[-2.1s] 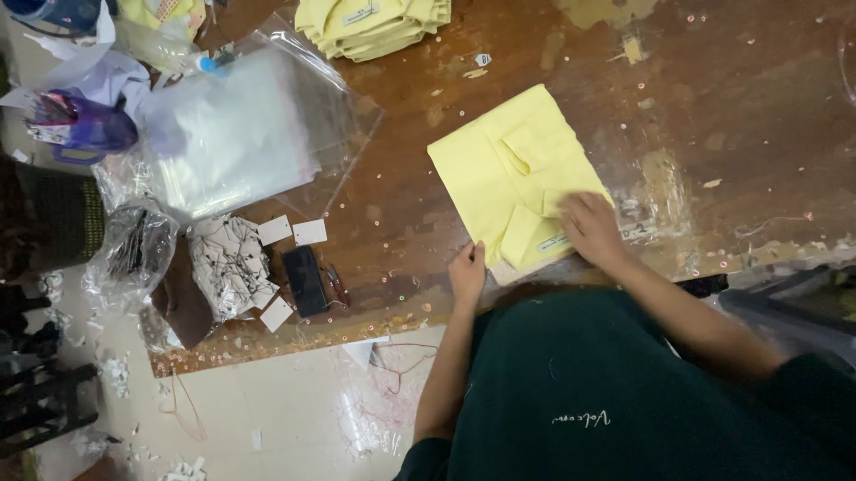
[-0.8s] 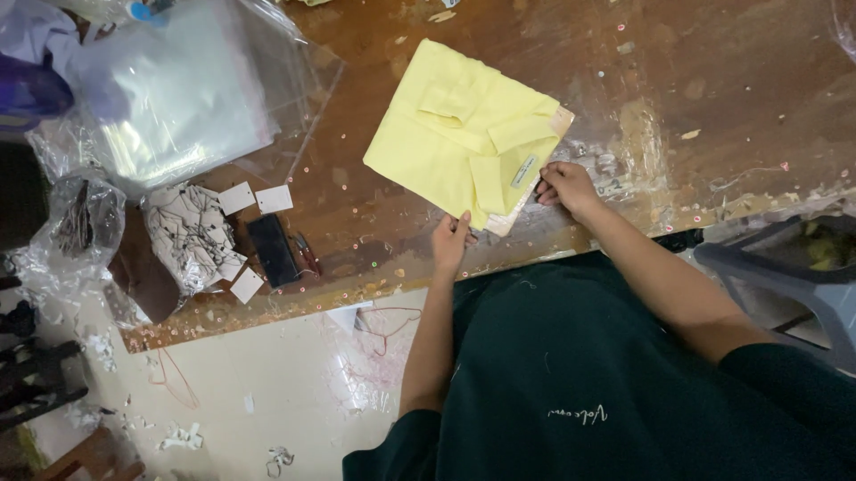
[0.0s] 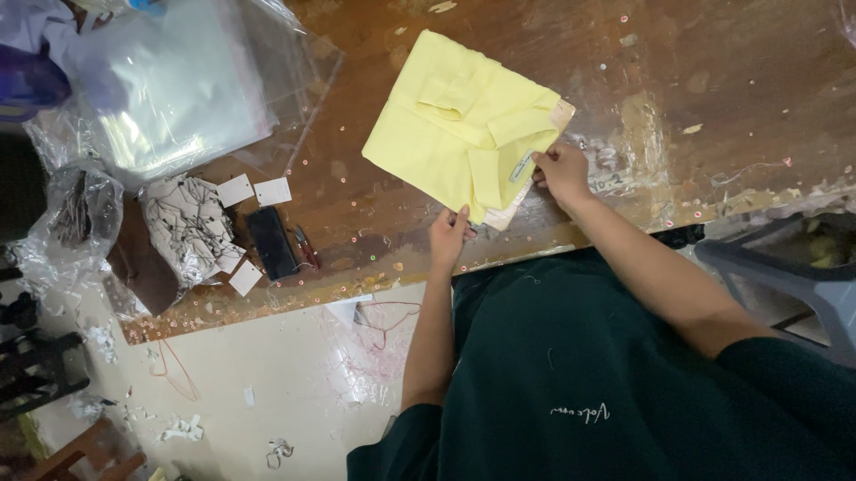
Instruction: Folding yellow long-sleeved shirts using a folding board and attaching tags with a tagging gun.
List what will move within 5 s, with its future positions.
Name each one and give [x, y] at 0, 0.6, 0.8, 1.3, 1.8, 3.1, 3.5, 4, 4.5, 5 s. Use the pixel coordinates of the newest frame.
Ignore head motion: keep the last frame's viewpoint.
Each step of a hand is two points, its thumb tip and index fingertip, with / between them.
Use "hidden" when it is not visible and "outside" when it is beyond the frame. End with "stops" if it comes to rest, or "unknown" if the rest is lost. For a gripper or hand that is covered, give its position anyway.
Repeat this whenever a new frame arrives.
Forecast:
folded yellow shirt: [461, 126] [452, 126] [429, 133] [404, 127] [392, 129] [383, 154] stops
wooden folding board: [522, 195] [514, 189] [476, 206] [473, 200] [601, 220] [542, 107] stops
red-handled thread snips: [306, 247] [306, 247] [306, 247] [306, 247] [306, 247] [306, 247] [314, 230] [348, 233] [313, 213] [438, 203]
left hand: [464, 208]/[465, 219] [451, 208]/[457, 215] [416, 215]/[423, 220] [402, 210]/[406, 219] [396, 209]/[400, 222] [326, 222]/[325, 225] [300, 241]/[290, 231] [337, 249]/[326, 233] [301, 221]/[294, 216] [388, 217]/[386, 210]
right hand: [536, 154]/[538, 158] [537, 163]/[532, 168] [501, 185]/[499, 191] [529, 224]/[526, 241] [647, 293]/[651, 284] [461, 183]/[470, 187] [457, 180]/[464, 188] [461, 188]/[467, 190] [447, 188]/[458, 180] [416, 223]/[424, 217]

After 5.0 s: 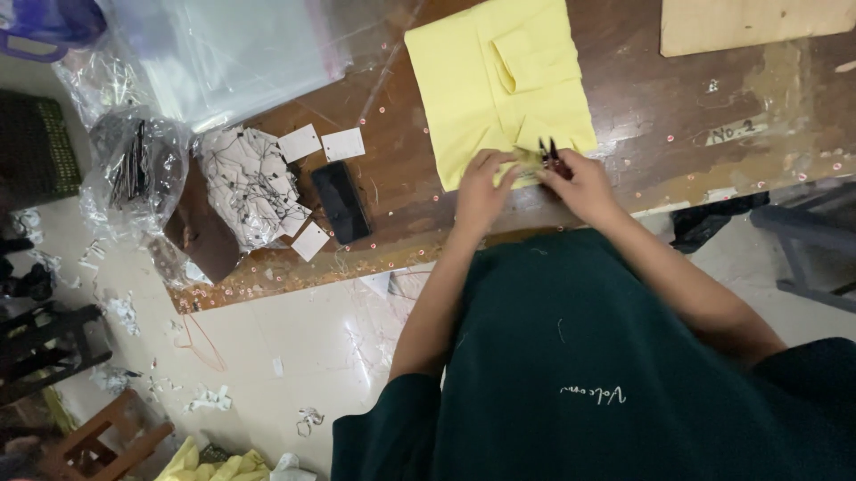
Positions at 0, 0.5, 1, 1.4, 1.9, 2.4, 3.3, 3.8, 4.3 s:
red-handled thread snips: [550, 156] [543, 159] [538, 158] [527, 161] [525, 170] [521, 168] [563, 169] [565, 135] [564, 105]
left hand: [520, 167]/[515, 159] [509, 175]/[504, 169] [509, 170]/[503, 170] [508, 163]/[504, 165] [506, 161]/[504, 166] [505, 161]/[505, 165] [433, 177]/[430, 157] [470, 152]/[460, 149] [468, 137]/[463, 158]
right hand: [541, 175]/[550, 169] [536, 168]/[544, 159] [534, 169]/[538, 159] [526, 166]/[530, 161] [519, 179]/[530, 169] [516, 175]/[527, 169] [552, 181]/[560, 145] [552, 139]/[557, 126] [548, 112]/[560, 117]

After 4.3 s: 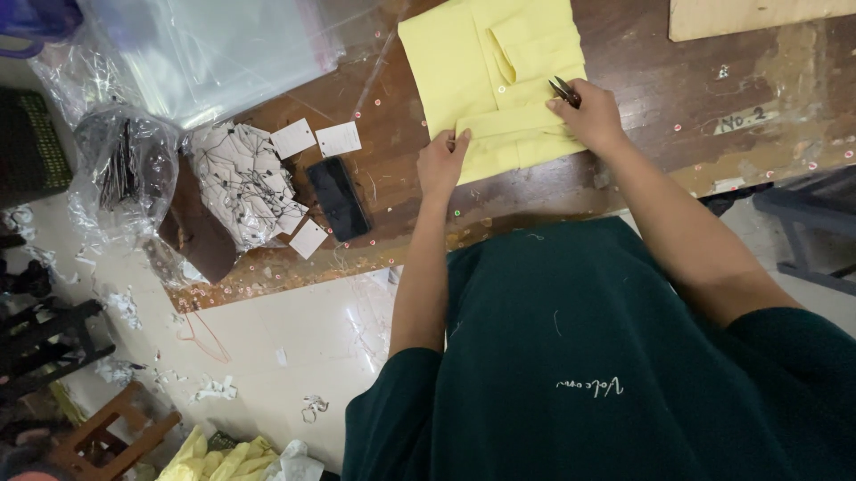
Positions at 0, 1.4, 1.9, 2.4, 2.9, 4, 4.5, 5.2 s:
folded yellow shirt: [495, 83] [491, 81] [481, 94] [478, 101] [486, 90] [502, 95] stops
red-handled thread snips: [566, 92] [564, 94] [542, 111] [541, 119] [543, 121] [543, 145] [388, 169] [377, 172]
left hand: [467, 130]/[461, 151] [462, 132]/[459, 141] [444, 149]/[442, 145] [437, 155]/[437, 150] [448, 155]/[443, 150] [501, 170]/[494, 152] [389, 175]/[386, 169] [503, 188]/[501, 154]
right hand: [550, 101]/[562, 105] [550, 100]/[560, 109] [536, 112]/[542, 112] [533, 119]/[543, 118] [536, 122]/[541, 116] [540, 172]/[533, 127] [548, 156]/[532, 140] [527, 172]/[528, 166]

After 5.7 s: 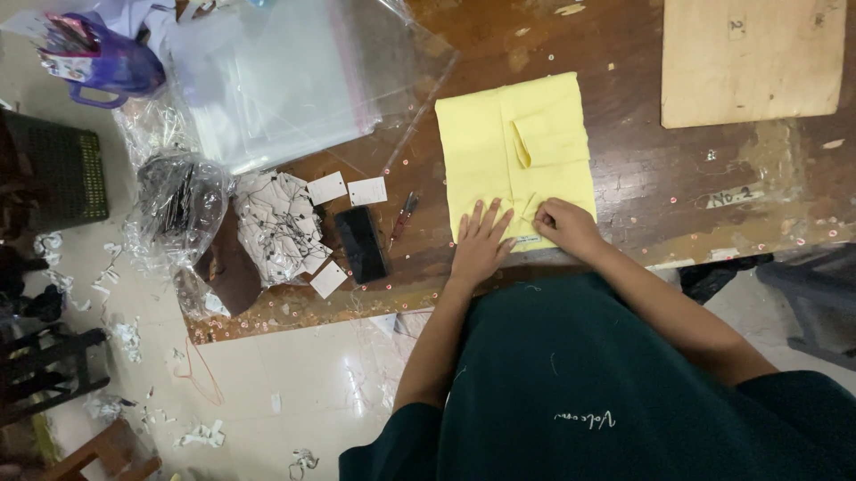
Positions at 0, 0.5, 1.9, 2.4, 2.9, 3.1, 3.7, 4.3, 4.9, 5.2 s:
folded yellow shirt: [515, 160] [515, 164] [580, 185] [586, 187] [592, 192] [592, 192] [595, 189] stops
red-handled thread snips: [401, 220] [401, 220] [531, 194] [542, 187] [531, 190] [532, 188] [536, 189] [535, 188] [558, 170] [564, 172]
left hand: [516, 241]/[513, 211] [473, 224]/[467, 209] [508, 209]/[505, 205] [511, 187]/[498, 187] [517, 198]/[511, 194] [517, 197]/[513, 192] [521, 197]/[517, 191] [520, 196]/[517, 191] [534, 204]/[530, 198] [537, 200]/[527, 189]
right hand: [534, 228]/[541, 225] [535, 226]/[537, 220] [519, 201]/[516, 211] [540, 189]/[535, 183] [527, 197]/[536, 188] [531, 200]/[538, 188] [538, 198]/[541, 190] [538, 194]/[541, 190] [544, 184]/[551, 191] [547, 183]/[552, 192]

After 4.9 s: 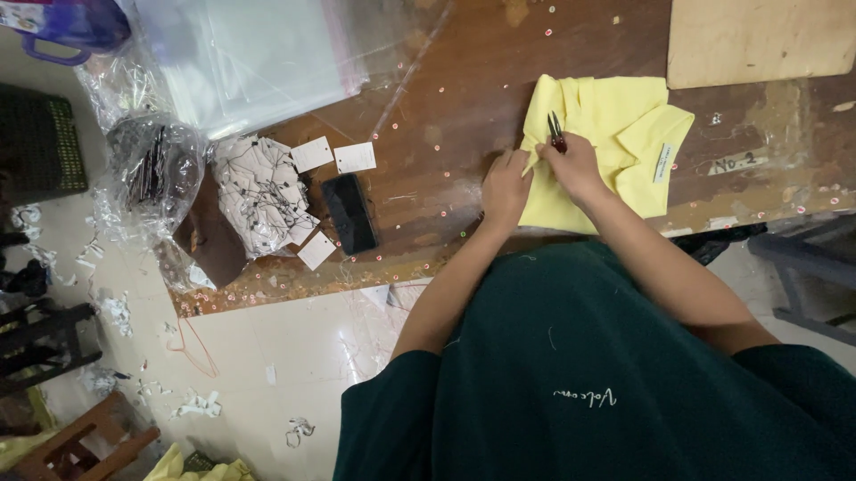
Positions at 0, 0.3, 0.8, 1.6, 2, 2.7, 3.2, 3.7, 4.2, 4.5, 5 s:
folded yellow shirt: [602, 152] [602, 151] [603, 152] [600, 154] [600, 153] [600, 153] [602, 153] [601, 153] [586, 151] stops
red-handled thread snips: [556, 132] [562, 134] [565, 135] [554, 166] [550, 163] [554, 164] [554, 163] [560, 159] [559, 163] [568, 159] [590, 147]
left hand: [530, 169]/[526, 162] [533, 165]/[523, 152] [540, 158]/[525, 145] [534, 161]/[523, 148] [532, 162]/[524, 147] [533, 163]/[524, 147] [534, 162]/[525, 147] [539, 159]/[525, 146] [503, 153]/[494, 132] [531, 158]/[531, 132] [542, 173]/[536, 144]
right hand: [540, 147]/[547, 155] [544, 146]/[548, 156] [543, 145]/[550, 153] [545, 168]/[551, 157] [539, 169]/[547, 160] [544, 167]/[550, 160] [543, 165]/[550, 160] [552, 159]/[554, 158] [547, 166]/[556, 158] [557, 157]/[561, 153] [573, 149]/[586, 134]

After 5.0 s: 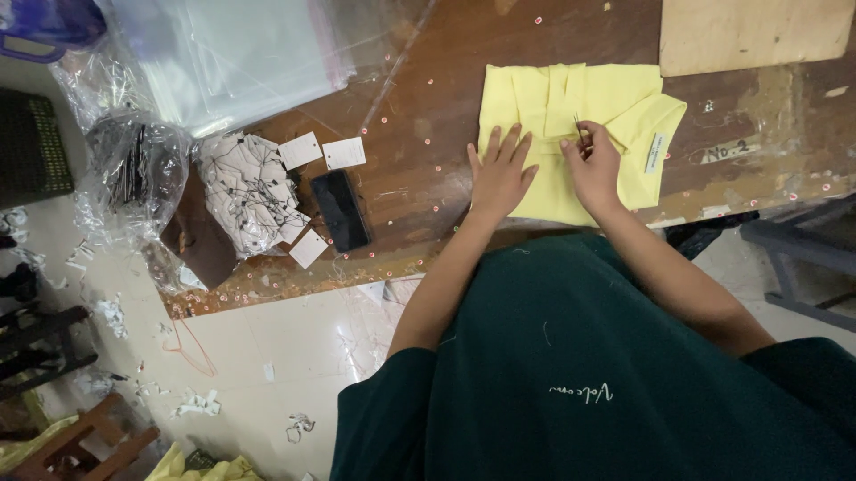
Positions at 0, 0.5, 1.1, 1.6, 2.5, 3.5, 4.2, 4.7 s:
folded yellow shirt: [576, 144] [576, 144] [576, 144] [576, 142] [573, 142] [482, 129] [475, 131] [478, 134]
red-handled thread snips: [583, 139] [505, 156] [396, 195] stops
left hand: [535, 166]/[529, 136] [491, 145]/[498, 144] [382, 181]/[385, 192] [383, 181]/[384, 189] [383, 184]/[377, 186] [456, 202]/[440, 182] [309, 200]/[296, 183] [287, 213]/[288, 194]
right hand: [566, 142]/[579, 125] [515, 184]/[508, 144] [646, 134]/[653, 130] [628, 164]/[629, 162] [621, 164]/[624, 161] [589, 151]/[586, 124] [514, 209]/[517, 188] [512, 205]/[520, 189]

